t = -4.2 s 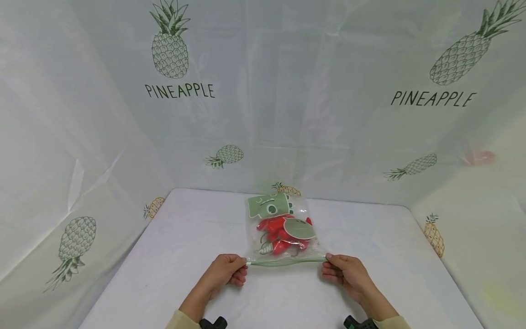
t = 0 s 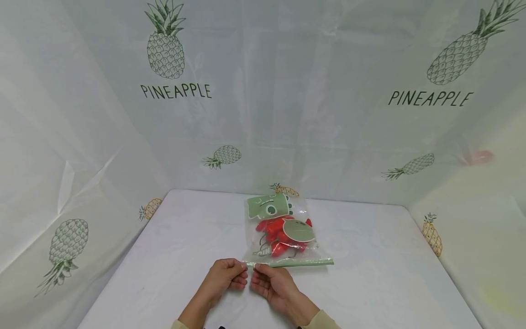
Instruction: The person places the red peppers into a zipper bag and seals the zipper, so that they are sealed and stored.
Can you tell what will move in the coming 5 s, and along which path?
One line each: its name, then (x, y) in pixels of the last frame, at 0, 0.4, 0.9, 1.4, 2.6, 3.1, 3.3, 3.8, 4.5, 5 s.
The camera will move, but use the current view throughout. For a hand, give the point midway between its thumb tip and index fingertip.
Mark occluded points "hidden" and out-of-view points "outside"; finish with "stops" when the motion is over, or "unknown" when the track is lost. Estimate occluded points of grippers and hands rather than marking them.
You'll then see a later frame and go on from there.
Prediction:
left hand: (248, 273) (246, 270) (246, 271) (245, 270) (241, 267) stops
right hand: (254, 271) (256, 270) (257, 270) (259, 270) (269, 270) (273, 270) (278, 270) (284, 271) (295, 271) (301, 270)

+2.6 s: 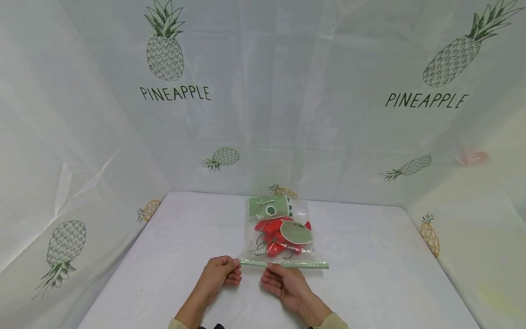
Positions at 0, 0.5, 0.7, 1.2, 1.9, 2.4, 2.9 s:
right hand: (268, 271) (272, 271) (276, 272) (282, 273) (293, 272) (300, 271) (307, 271)

